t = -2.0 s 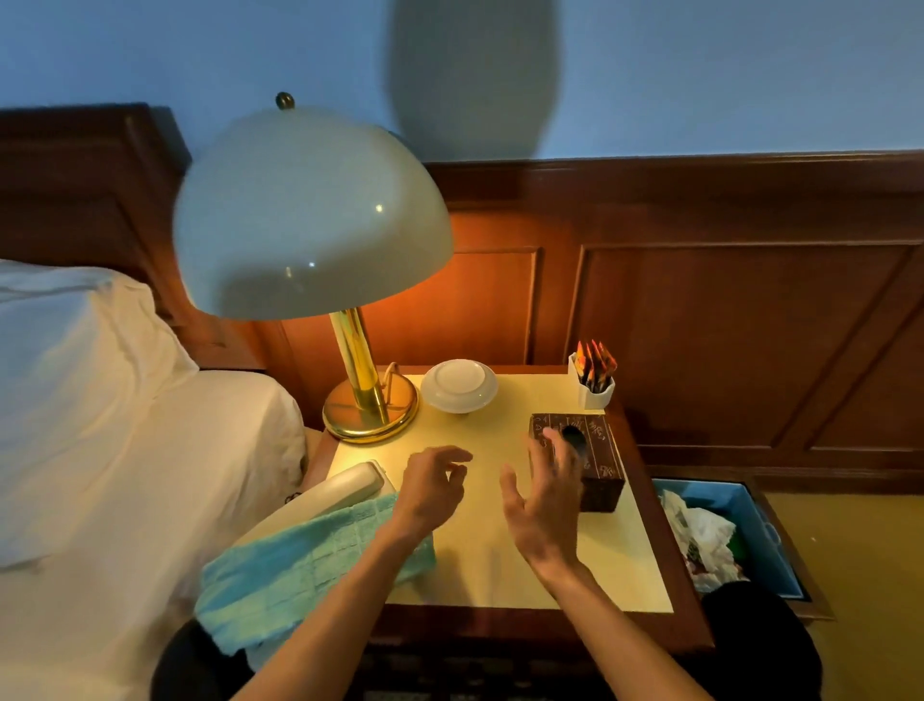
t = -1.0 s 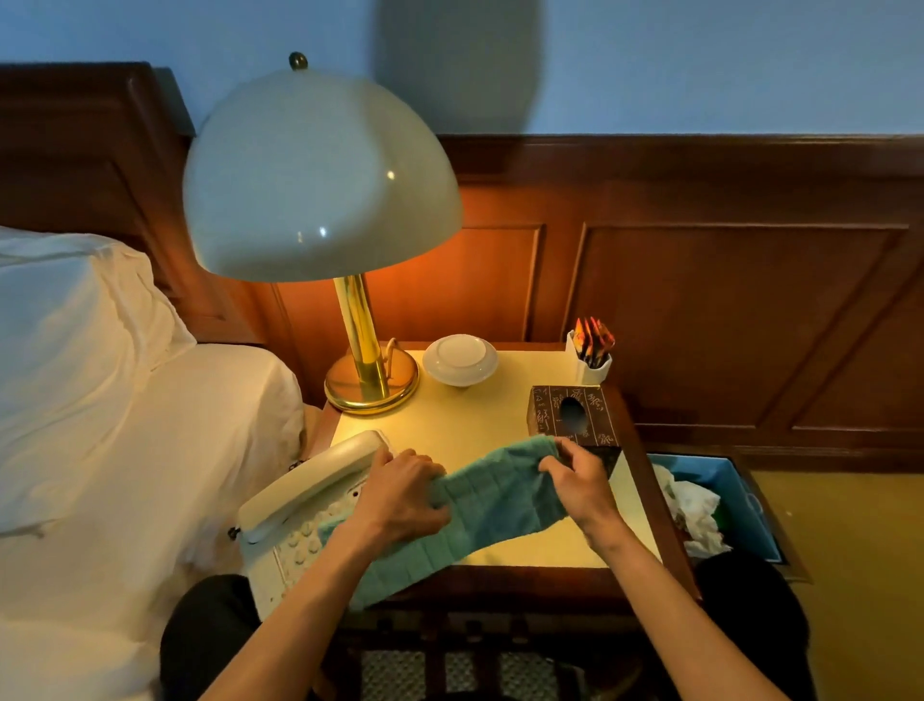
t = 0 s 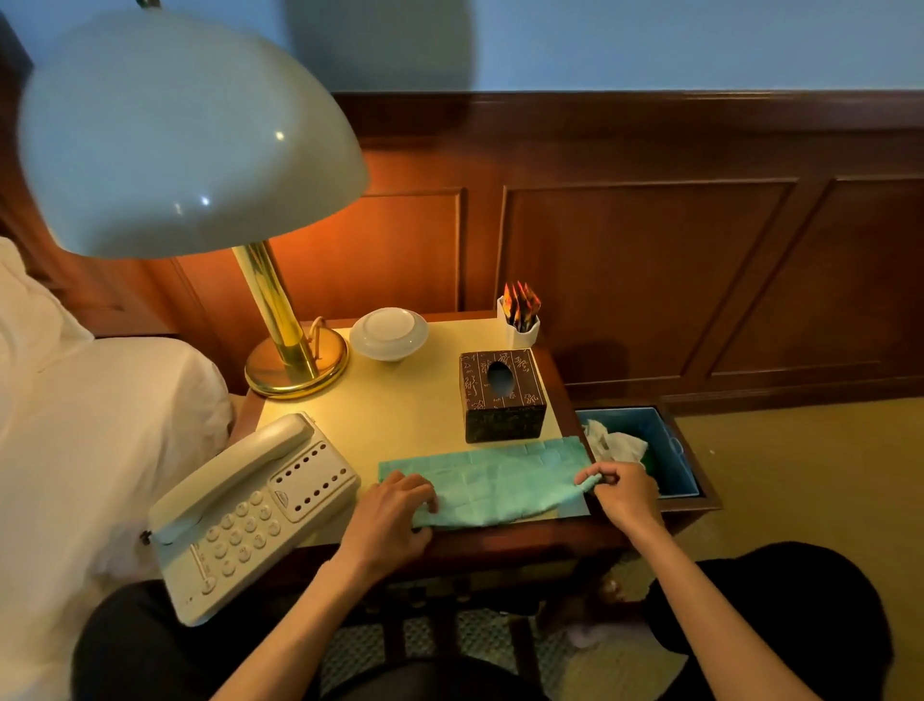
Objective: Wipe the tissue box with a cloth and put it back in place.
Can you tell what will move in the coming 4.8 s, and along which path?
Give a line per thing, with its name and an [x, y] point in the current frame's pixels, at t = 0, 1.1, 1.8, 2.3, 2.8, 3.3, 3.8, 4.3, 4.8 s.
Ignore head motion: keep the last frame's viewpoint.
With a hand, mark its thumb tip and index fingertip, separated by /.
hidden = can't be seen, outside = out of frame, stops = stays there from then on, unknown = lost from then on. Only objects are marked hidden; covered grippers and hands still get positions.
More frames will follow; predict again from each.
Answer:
teal cloth: [488, 483] [451, 464] [468, 478] [490, 496] [525, 464] [555, 410] [461, 205] [424, 204] [438, 182]
brown patterned tissue box: [501, 393] [501, 393] [501, 393] [501, 393] [505, 390] [484, 359] [430, 269] [408, 174] [400, 161]
left hand: [430, 526]/[438, 511] [393, 497]/[393, 460] [391, 510]/[413, 472] [404, 468]/[416, 441] [517, 407]/[505, 388] [490, 349]/[477, 358] [413, 233]/[444, 234] [379, 186]/[418, 195] [393, 169]/[433, 180]
right hand: [603, 489]/[575, 485] [417, 496]/[420, 457] [479, 479]/[467, 473] [470, 480]/[480, 472] [498, 492]/[511, 469] [566, 395]/[551, 402] [444, 242]/[452, 194] [407, 254]/[415, 196] [427, 243]/[440, 175]

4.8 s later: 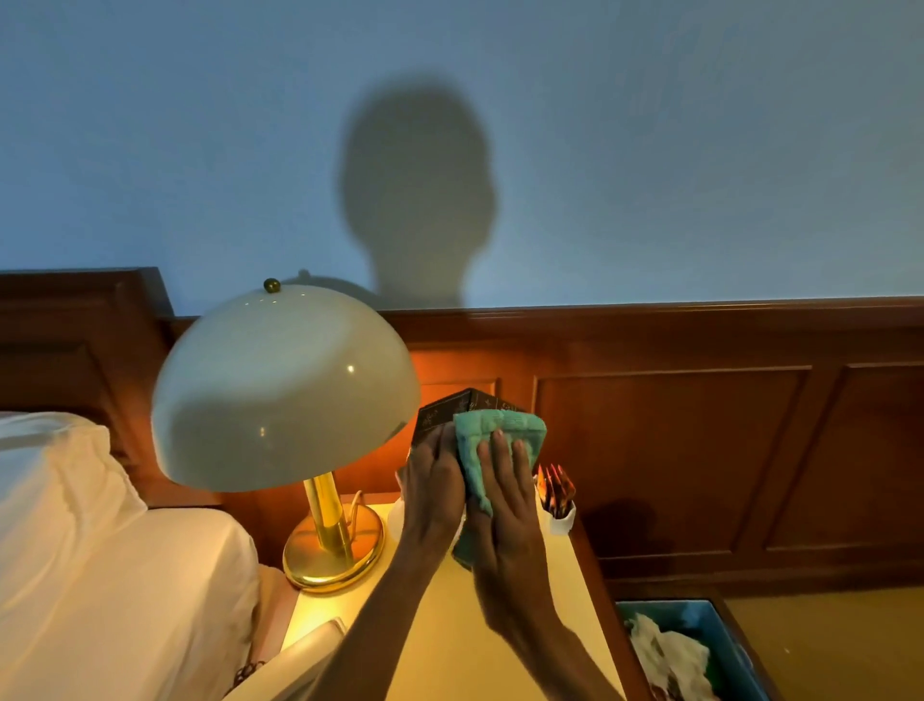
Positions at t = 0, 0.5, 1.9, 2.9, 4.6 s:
teal cloth: [491, 451] [515, 458] [537, 418] [502, 411] [497, 412]
brown patterned tissue box: [455, 412] [459, 430] [490, 450] [469, 454] [459, 455]
left hand: [450, 421]/[483, 430] [487, 457]/[471, 431] [502, 445]/[486, 436] [485, 479]/[483, 434] [419, 424]/[433, 458]
right hand: [480, 498]/[492, 439] [517, 453]/[498, 464] [547, 402]/[528, 396] [505, 418]/[503, 376] [500, 412]/[490, 383]

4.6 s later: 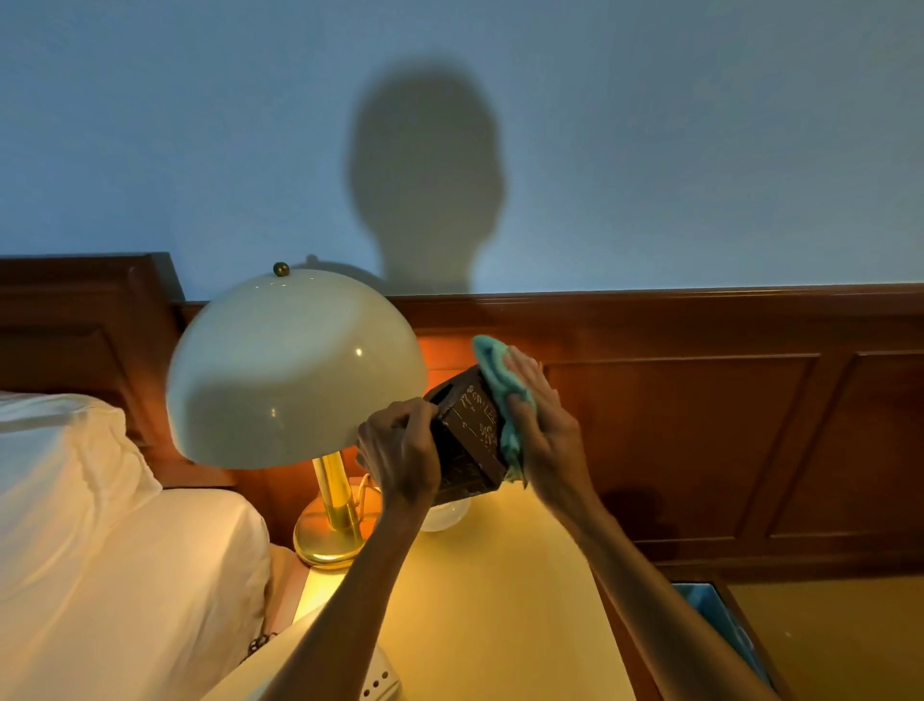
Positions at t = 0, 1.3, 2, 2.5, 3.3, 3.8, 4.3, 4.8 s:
teal cloth: [502, 393] [513, 405] [542, 415] [508, 436] [516, 452] [512, 445] [527, 482] [541, 416]
brown patterned tissue box: [465, 434] [479, 437] [484, 419] [465, 408] [474, 418] [484, 457] [485, 437] [520, 483]
left hand: [427, 403]/[440, 436] [462, 398]/[490, 428] [425, 372]/[476, 395] [421, 373]/[465, 378] [426, 384]/[465, 391] [452, 396]/[492, 444] [442, 411]/[465, 436] [496, 439]/[513, 450]
right hand: [506, 393]/[496, 364] [518, 400]/[510, 368] [541, 416]/[511, 415] [515, 442]/[518, 393] [516, 437]/[495, 437] [514, 464]/[500, 423] [499, 525]/[489, 483] [566, 444]/[534, 439]

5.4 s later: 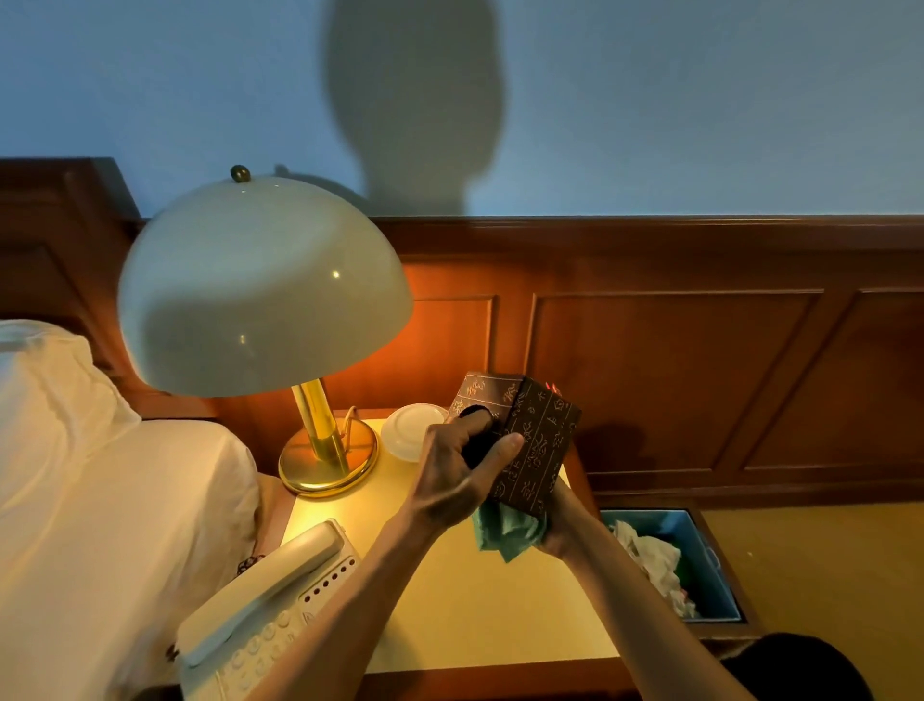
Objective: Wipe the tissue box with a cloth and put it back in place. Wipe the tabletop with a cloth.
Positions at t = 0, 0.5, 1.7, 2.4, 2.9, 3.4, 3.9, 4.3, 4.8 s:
teal cloth: [508, 529] [540, 520] [544, 567] [492, 458] [487, 427] [502, 456] [532, 452] [487, 429] [534, 446]
brown patterned tissue box: [517, 441] [473, 510] [415, 512] stops
white holder with sachets: [553, 390] [553, 390] [553, 390] [553, 390] [592, 352] [601, 364] [603, 380] [607, 392] [592, 399]
left hand: [521, 434]/[510, 442] [477, 522]/[471, 511] [538, 530]/[538, 519] [520, 464]/[501, 438] [514, 428]/[493, 408] [532, 465]/[515, 441] [559, 473]/[550, 447] [512, 427]/[490, 410] [570, 464]/[559, 437]
right hand: [505, 440]/[481, 462] [534, 529]/[539, 502] [562, 515]/[547, 491] [529, 438]/[573, 424] [553, 433]/[574, 421] [583, 454]/[604, 438] [578, 459]/[598, 442] [579, 461]/[599, 441] [570, 435]/[588, 426]

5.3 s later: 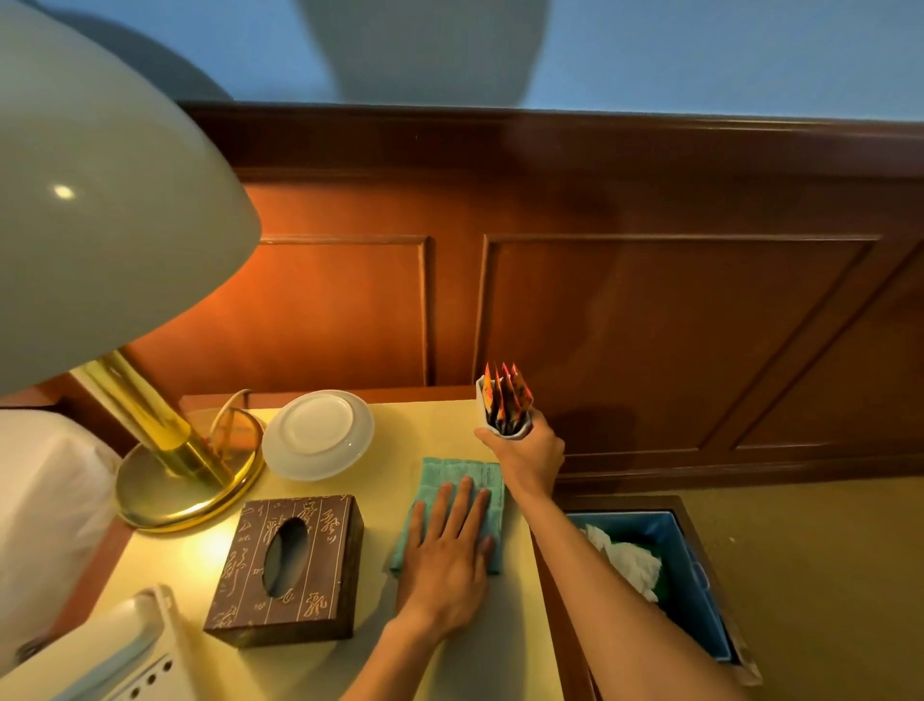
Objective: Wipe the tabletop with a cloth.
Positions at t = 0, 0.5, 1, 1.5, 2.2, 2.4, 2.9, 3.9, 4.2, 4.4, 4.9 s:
teal cloth: [452, 506] [452, 508] [449, 522] [504, 566] [512, 568] [512, 567] [514, 559] [509, 568] [512, 561] [509, 558] [212, 463]
brown patterned tissue box: [289, 568] [289, 568] [285, 577] [389, 558] [431, 409] stops
white teacup with saucer lid: [318, 434] [318, 434] [318, 434] [318, 434] [318, 434] [318, 434] [329, 433] [364, 546] [381, 587] [385, 593] [319, 571]
left hand: [487, 536]/[478, 508] [498, 534]/[485, 492] [345, 530]/[350, 504] [432, 546]/[431, 511] [463, 391]/[461, 373] [464, 388]/[461, 372] [373, 416]/[331, 391] [416, 547]/[370, 475] [436, 585]/[388, 502] [442, 591]/[389, 504] [109, 418]/[45, 404]
right hand: [478, 427]/[506, 416] [521, 444]/[550, 428] [415, 528]/[432, 474] [487, 582]/[473, 528] [473, 555]/[489, 505] [472, 554]/[489, 503] [474, 552]/[491, 508] [458, 561]/[496, 500] [488, 556]/[493, 521] [511, 543]/[510, 521] [228, 456]/[241, 424]

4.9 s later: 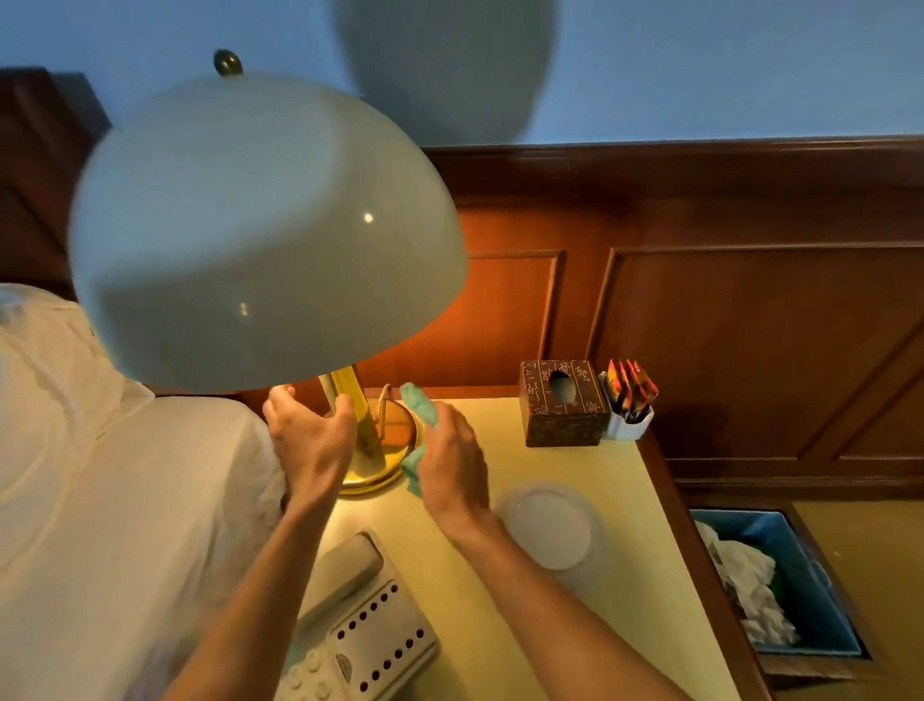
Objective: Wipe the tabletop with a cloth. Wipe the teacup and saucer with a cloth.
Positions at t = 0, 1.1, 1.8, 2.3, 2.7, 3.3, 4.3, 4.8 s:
teal cloth: [419, 431] [453, 441] [478, 417] [458, 419] [469, 440] [470, 426] [507, 408] [629, 496]
white teacup with saucer lid: [550, 533] [550, 533] [550, 533] [550, 533] [550, 533] [550, 533] [550, 533] [565, 547]
left hand: [346, 392]/[298, 381] [354, 368]/[347, 391] [349, 376]/[347, 410] [352, 383]/[349, 408] [351, 387]/[347, 407] [351, 380]/[345, 402] [378, 386]/[321, 376] [572, 536]/[524, 488]
right hand: [428, 426]/[433, 402] [428, 446]/[439, 410] [452, 421]/[470, 389] [429, 413]/[446, 388] [443, 437]/[474, 410] [446, 434]/[456, 398] [526, 384]/[519, 396] [648, 526]/[640, 503]

